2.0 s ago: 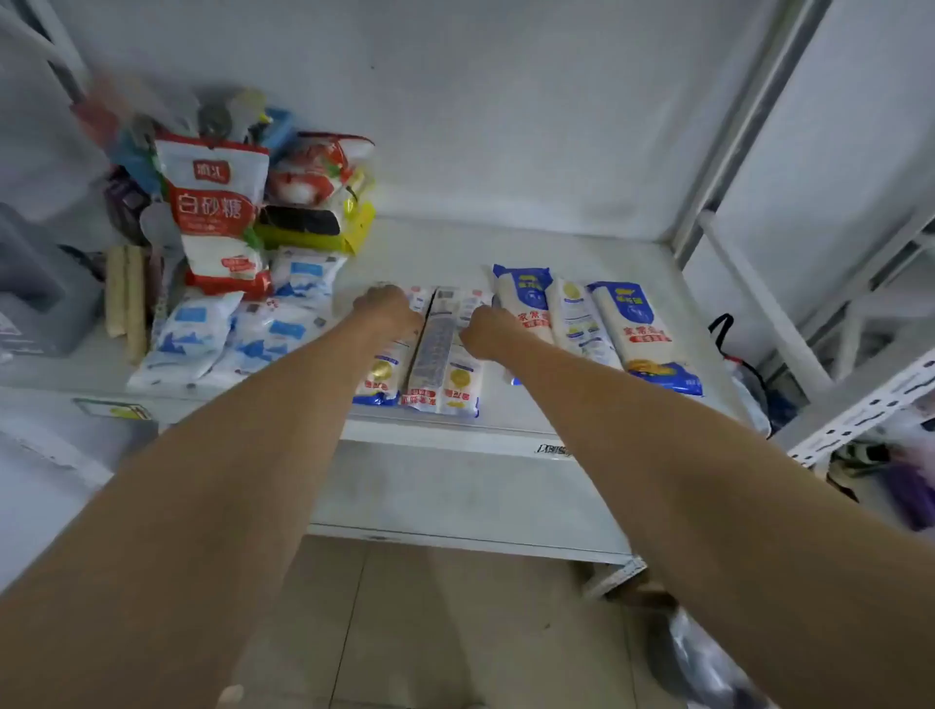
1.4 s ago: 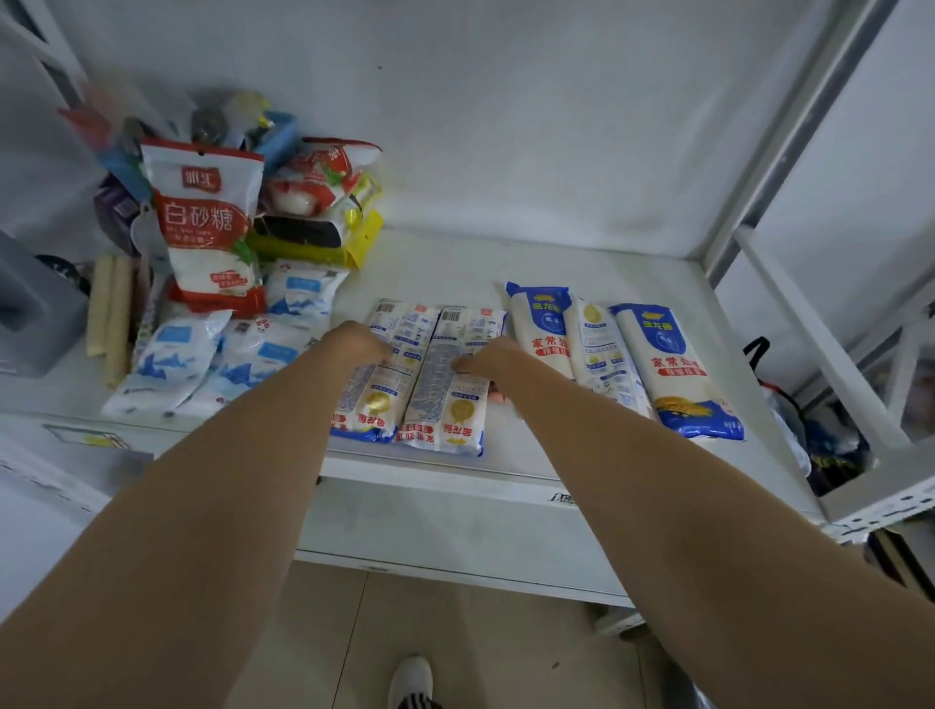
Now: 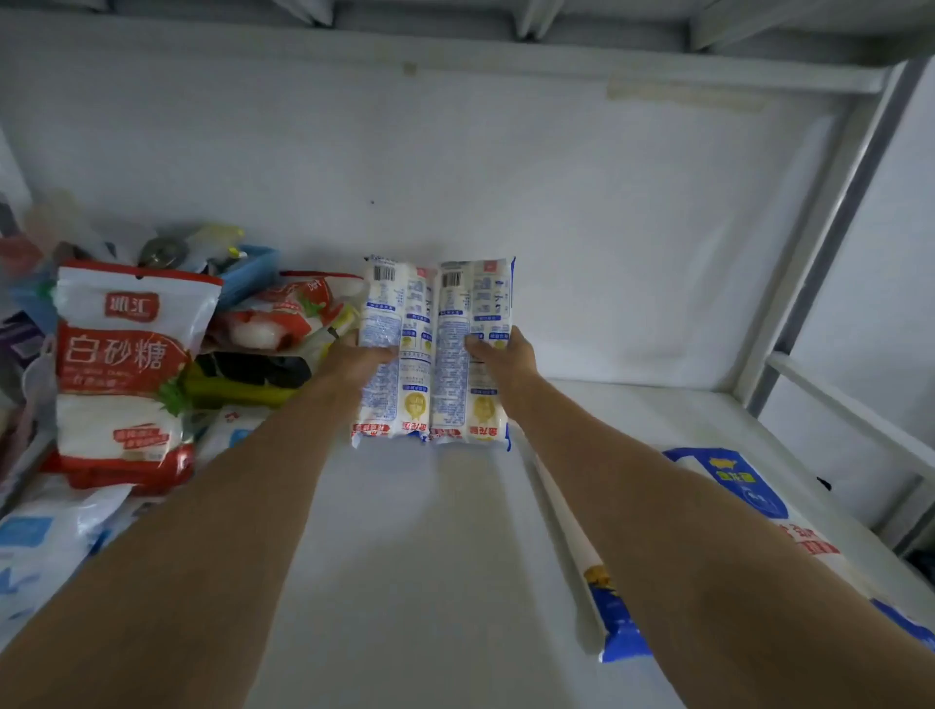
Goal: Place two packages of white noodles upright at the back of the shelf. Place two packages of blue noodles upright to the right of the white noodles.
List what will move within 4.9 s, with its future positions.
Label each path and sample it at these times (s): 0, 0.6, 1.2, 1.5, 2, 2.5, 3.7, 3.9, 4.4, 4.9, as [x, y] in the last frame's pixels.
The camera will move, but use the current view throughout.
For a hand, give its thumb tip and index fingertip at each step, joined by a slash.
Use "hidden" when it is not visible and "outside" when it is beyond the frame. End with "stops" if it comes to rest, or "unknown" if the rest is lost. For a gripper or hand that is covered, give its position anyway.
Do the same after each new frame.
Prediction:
blue and white noodle package: [396, 351] [411, 321] [402, 323] stops
blue and white noodle package: [472, 351] [478, 319] stops
blue and white noodle package: [587, 563] [587, 563] [587, 563] [587, 563] [609, 532] [566, 431] [558, 322] [546, 323] stops
blue and white noodle package: [725, 556] [725, 556] [725, 556] [725, 556] [725, 556] [643, 457] [639, 333] [627, 328] stops
left hand: [408, 355]/[397, 342] [401, 325]/[411, 310] [438, 346]/[411, 314] [538, 440]/[523, 440] [635, 500]/[594, 515] [582, 418]/[555, 412] [562, 328]/[550, 310] [547, 328]/[541, 311] [545, 327]/[534, 318] [644, 432]/[642, 426]
right hand: [464, 339]/[477, 335] [475, 313]/[480, 306] [509, 319]/[527, 321] [581, 399]/[588, 399] [681, 504]/[719, 523] [638, 407]/[651, 429] [626, 327]/[629, 320] [619, 324]/[620, 317] [612, 321]/[613, 323] [685, 396]/[696, 406]

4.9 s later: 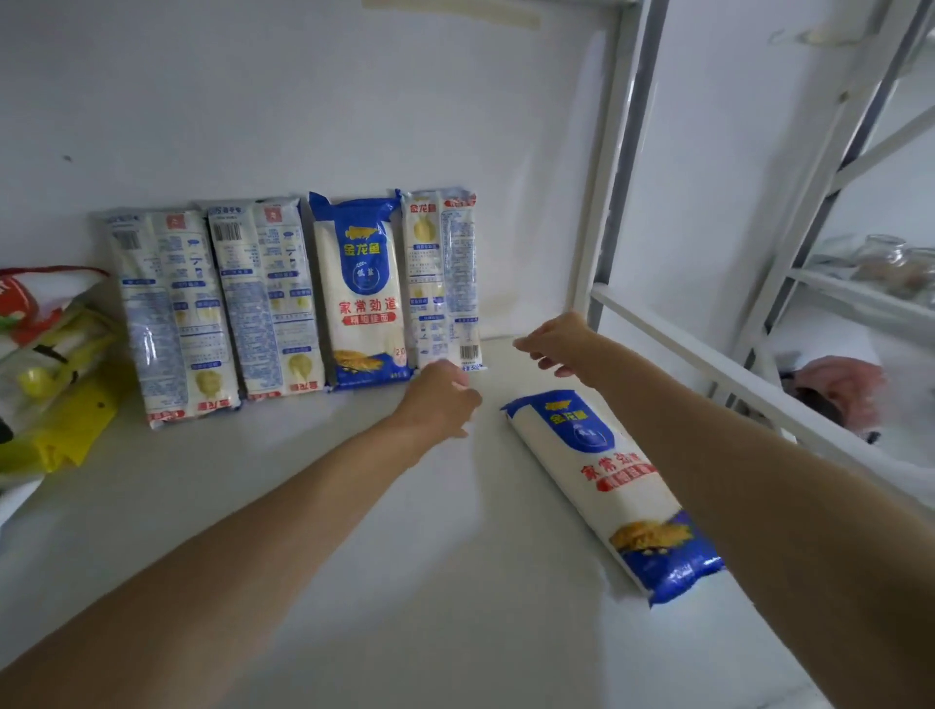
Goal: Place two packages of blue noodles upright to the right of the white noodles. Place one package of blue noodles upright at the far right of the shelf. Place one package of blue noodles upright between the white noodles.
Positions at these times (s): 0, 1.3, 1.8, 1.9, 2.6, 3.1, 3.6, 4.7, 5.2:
blue and white noodle package: [175, 316] [175, 316] [175, 316] [175, 316] [175, 316] [175, 316] [175, 316] [163, 302] [136, 306]
blue and white noodle package: [614, 485] [561, 406] [534, 294] [531, 288] [517, 282] stops
left hand: [475, 396]/[474, 389] [564, 381]/[532, 387] [527, 295]/[516, 289] [520, 291]/[510, 284] [505, 281]/[496, 278] [384, 307]/[384, 297] [144, 317]/[129, 312] [82, 293]/[127, 295] [122, 281]/[142, 288]
right hand: [517, 345]/[530, 354] [563, 393]/[576, 400] [564, 298]/[557, 293] [561, 289]/[555, 285] [541, 294]/[537, 280] [444, 289]/[435, 285] [195, 316]/[203, 308] [230, 280]/[197, 314] [165, 284]/[189, 263]

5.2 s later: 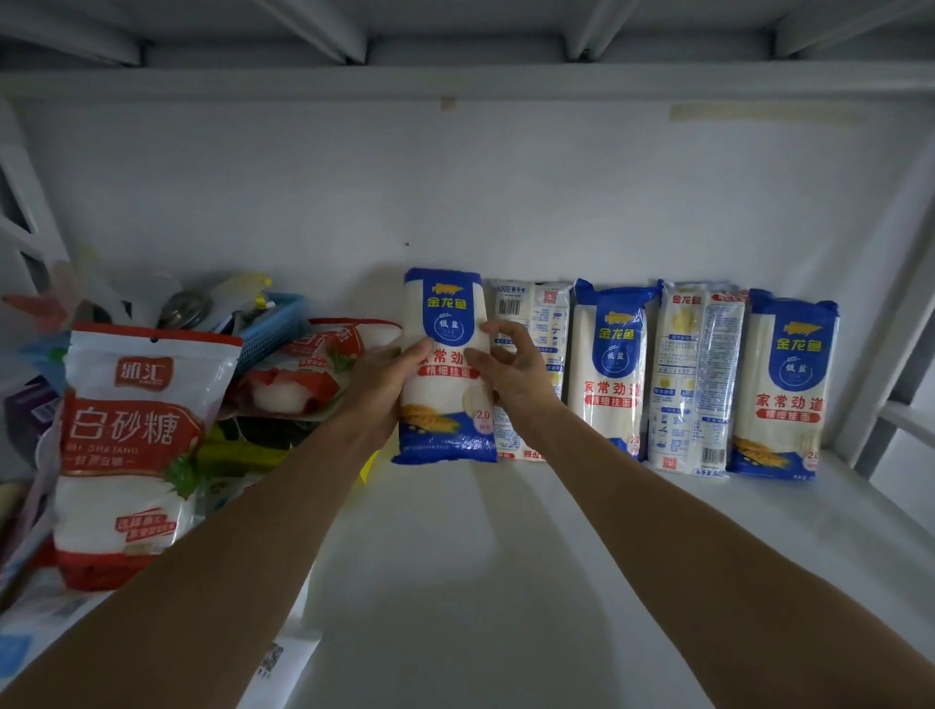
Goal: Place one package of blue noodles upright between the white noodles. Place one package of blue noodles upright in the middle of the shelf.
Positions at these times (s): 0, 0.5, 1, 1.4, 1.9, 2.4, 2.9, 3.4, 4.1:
blue and white noodle package: [535, 344] [535, 344] [535, 344] [535, 344] [528, 371] [520, 385] [523, 369] stops
left hand: [443, 346]/[442, 349] [429, 348]/[422, 340] [417, 354]/[416, 341] [498, 355]/[485, 346] [480, 359]/[512, 378] [512, 358]/[489, 349] [507, 359]/[501, 346] [518, 356]/[496, 330] [683, 412]/[670, 385]
right hand: [467, 351]/[483, 334] [464, 364]/[466, 350] [472, 374]/[469, 368] [559, 374]/[563, 372] [571, 360]/[546, 389] [544, 357]/[555, 343] [543, 354]/[547, 333] [566, 355]/[555, 351] [749, 374]/[740, 375]

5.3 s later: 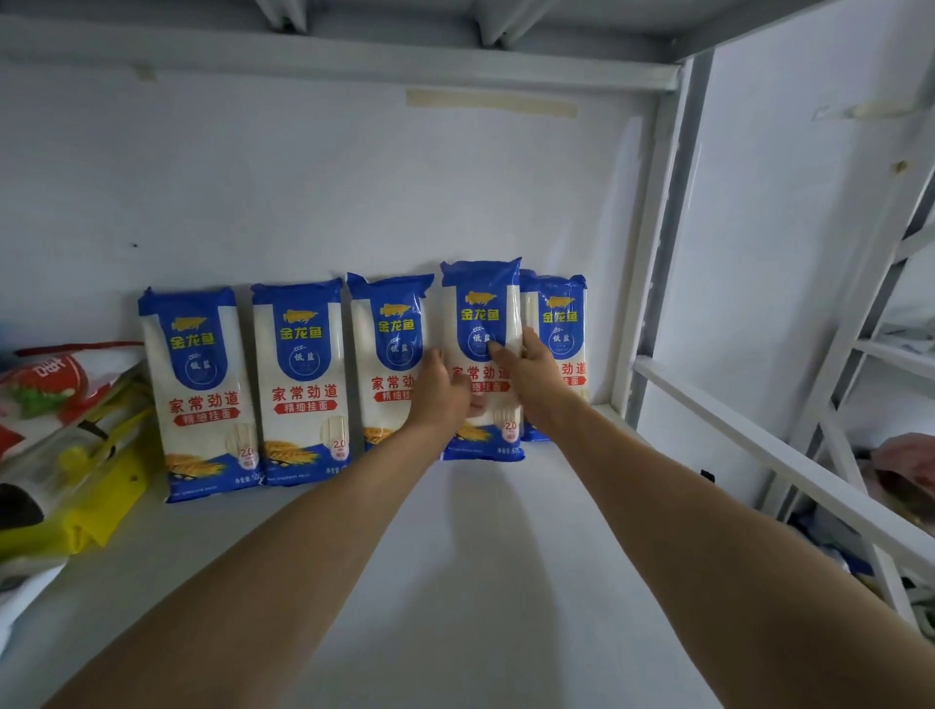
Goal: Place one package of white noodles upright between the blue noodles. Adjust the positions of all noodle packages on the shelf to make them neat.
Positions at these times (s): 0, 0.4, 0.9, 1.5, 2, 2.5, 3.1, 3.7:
blue and white noodle package: [558, 346] [558, 346] [558, 346] [558, 346] [555, 356] [557, 367] stops
left hand: [472, 373]/[458, 351] [471, 392]/[455, 361] [409, 463]/[368, 417] [389, 471]/[358, 423] [328, 475]/[272, 446] [341, 466]/[279, 441] [247, 478]/[173, 448] [204, 478]/[175, 441]
right hand: [486, 344]/[494, 335] [494, 351]/[496, 352] [501, 446]/[521, 397] [558, 411]/[584, 386] [567, 398]/[573, 377] [581, 382]/[566, 388] [511, 415]/[522, 384] [232, 486]/[255, 458]

